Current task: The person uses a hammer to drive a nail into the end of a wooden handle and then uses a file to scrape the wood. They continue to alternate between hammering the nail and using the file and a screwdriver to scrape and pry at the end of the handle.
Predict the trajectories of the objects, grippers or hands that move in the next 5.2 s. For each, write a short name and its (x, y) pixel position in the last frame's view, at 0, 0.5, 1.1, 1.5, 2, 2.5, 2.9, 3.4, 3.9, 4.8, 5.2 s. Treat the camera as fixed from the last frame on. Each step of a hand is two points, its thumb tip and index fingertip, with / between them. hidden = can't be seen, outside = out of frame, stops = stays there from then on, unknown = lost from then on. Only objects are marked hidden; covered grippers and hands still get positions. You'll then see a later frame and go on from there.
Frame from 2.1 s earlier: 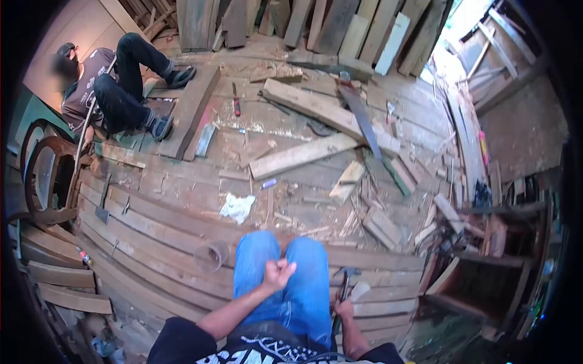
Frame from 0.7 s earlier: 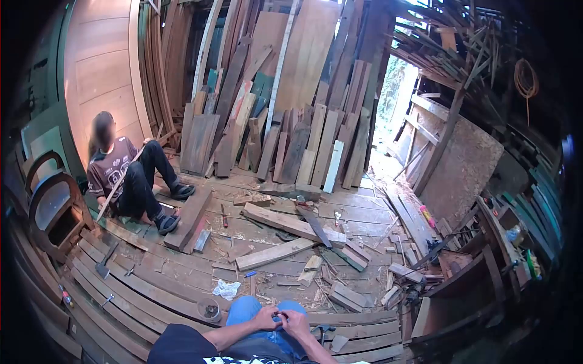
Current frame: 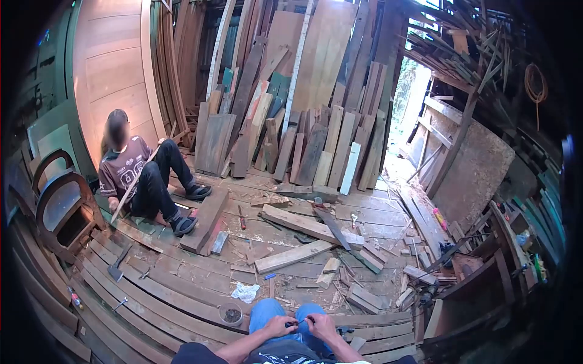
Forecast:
claw hammer with black grip: (343, 334) (343, 334) (343, 334) (343, 334) (343, 334) (343, 334) (343, 334) (341, 343) (344, 337) (312, 326) (308, 324)
short dark wooden handle: (290, 325) (282, 323) (273, 316) (270, 316) (292, 324) (287, 319) (294, 316) (295, 311) (297, 309) hidden hidden
metal nail: (302, 321) hidden hidden hidden (302, 322) (294, 317) (288, 314) (283, 312) (284, 312) (284, 320) (285, 318)
left hand: (298, 329)/(298, 322) (292, 326)/(292, 320) (281, 318)/(280, 316) (279, 317)/(277, 316) (294, 328)/(297, 321) (292, 323)/(294, 315) (292, 316)/(295, 313) (289, 312)/(290, 310) (290, 312)/(292, 309) (284, 319)/(292, 314) (283, 319)/(292, 312)
right hand: (306, 320)/(307, 317) (298, 320)/(301, 318) (300, 319)/(302, 318) (302, 319)/(304, 317) (305, 323)/(308, 321) (298, 318)/(299, 315) (299, 315)/(302, 312) (335, 350)/(344, 352) (341, 345)/(347, 346) (312, 336)/(321, 344) (310, 334)/(319, 342)

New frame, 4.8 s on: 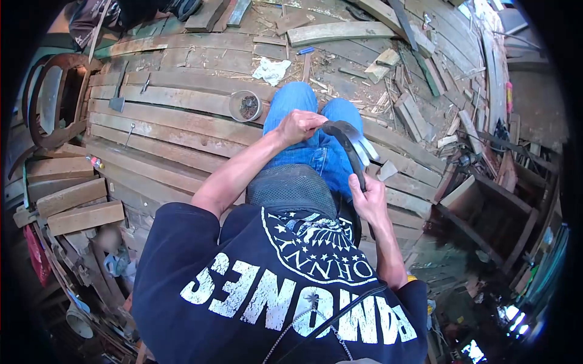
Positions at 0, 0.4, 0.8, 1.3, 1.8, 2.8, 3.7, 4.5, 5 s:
claw hammer with black grip: (354, 158) (350, 152) (351, 145) (354, 141) (366, 145) (369, 150) (372, 146) (360, 151) (358, 148)
metal nail: (315, 128) (316, 125) (318, 120) (323, 118) (331, 121) (332, 124) (334, 119) (325, 123) (323, 122)
left hand: (314, 126)/(328, 121) (314, 124)/(328, 118) (317, 121)/(326, 116) (318, 120)/(327, 116) (331, 120)/(340, 117) (330, 122)/(341, 118) (328, 118)/(337, 112) (324, 121)/(334, 119) (316, 125)/(329, 121)
right hand: (350, 175)/(356, 188) (347, 170)/(355, 184) (346, 161)/(356, 179) (347, 158)/(355, 174) (361, 160)/(367, 175) (363, 163)/(366, 177) (361, 160)/(365, 176) (354, 164)/(359, 177) (354, 163)/(362, 175)

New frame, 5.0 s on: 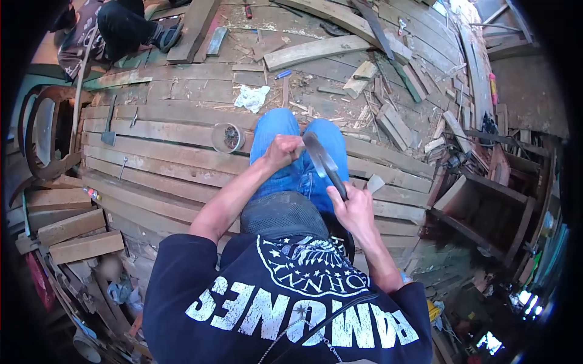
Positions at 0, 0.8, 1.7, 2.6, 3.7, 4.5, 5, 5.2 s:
claw hammer with black grip: (331, 173) (337, 169) (358, 184) (350, 167) (336, 163) (335, 161) (343, 157) (338, 159)
metal nail: (300, 148) (305, 147) hidden (313, 139) hidden hidden (315, 137) (315, 137)
left hand: (293, 152)/(305, 147) (298, 149)/(306, 146) (299, 124)/(305, 119) (326, 144)/(309, 146) (322, 141)/(325, 139) (323, 138)/(324, 138) (321, 139)/(319, 141) (323, 138)/(319, 141)
right hand: (328, 189)/(338, 198) (331, 185)/(342, 196) (354, 195)/(358, 213) (344, 182)/(347, 199) (335, 177)/(342, 194) stops

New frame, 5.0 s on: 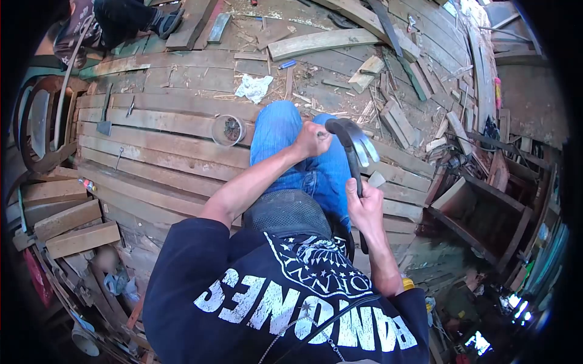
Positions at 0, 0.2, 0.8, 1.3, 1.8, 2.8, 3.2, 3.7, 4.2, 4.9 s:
claw hammer with black grip: (353, 160) (347, 162) (344, 164) (363, 157) (346, 160) (365, 156) (347, 157) (352, 152) (343, 156) (349, 148)
left hand: (327, 137)/(325, 139) (330, 137)/(326, 140) (332, 138)/(333, 137) (328, 135)/(326, 137) (330, 132)/(322, 135) (327, 132)/(322, 137) (328, 129)/(318, 134) (327, 126)/(318, 131) (328, 131)/(326, 132) (327, 127)/(318, 130)
right hand: (345, 179)/(350, 197) (342, 178)/(348, 195) (341, 178)/(348, 194) (347, 177)/(351, 194) (342, 173)/(348, 190) (348, 172)/(352, 189) (343, 172)/(349, 188) (342, 172)/(348, 187) (340, 169)/(346, 184) (342, 164)/(347, 181)

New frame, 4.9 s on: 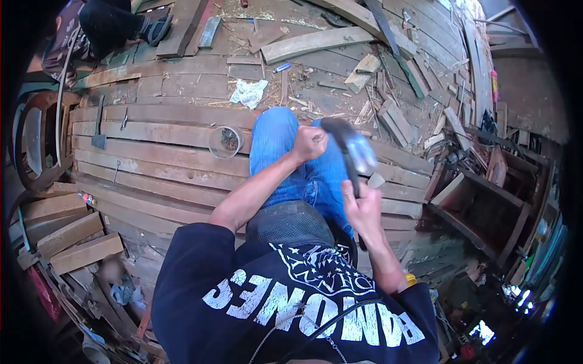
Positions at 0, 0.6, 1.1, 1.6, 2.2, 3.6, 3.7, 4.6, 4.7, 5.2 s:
claw hammer with black grip: (351, 164) (357, 169) (356, 166) (345, 166) (361, 157) (348, 161) (352, 160) (349, 160) stops
short dark wooden handle: hidden (306, 141) (322, 141) hidden hidden hidden hidden hidden hidden hidden
left hand: (326, 137)/(318, 140) (322, 153)/(320, 133) (333, 141)/(325, 145) (329, 139)/(331, 141) (329, 134)/(321, 142) (327, 136)/(319, 140) (327, 136)/(318, 141) (325, 140)/(331, 137) (326, 139)/(329, 138) (327, 135)/(318, 142)

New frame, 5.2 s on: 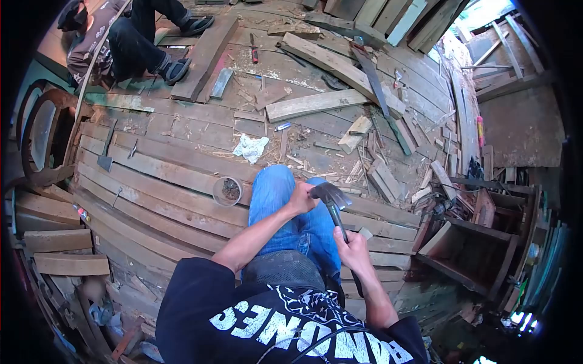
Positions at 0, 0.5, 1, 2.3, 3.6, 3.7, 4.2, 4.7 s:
claw hammer with black grip: (335, 216) (360, 209) (354, 218) (345, 213) (339, 211) (351, 209) (335, 213) (347, 213)
right hand: (334, 229)/(342, 246) (351, 229)/(353, 244) (343, 232)/(346, 243) (343, 229)/(342, 247) (336, 226)/(340, 243) stops

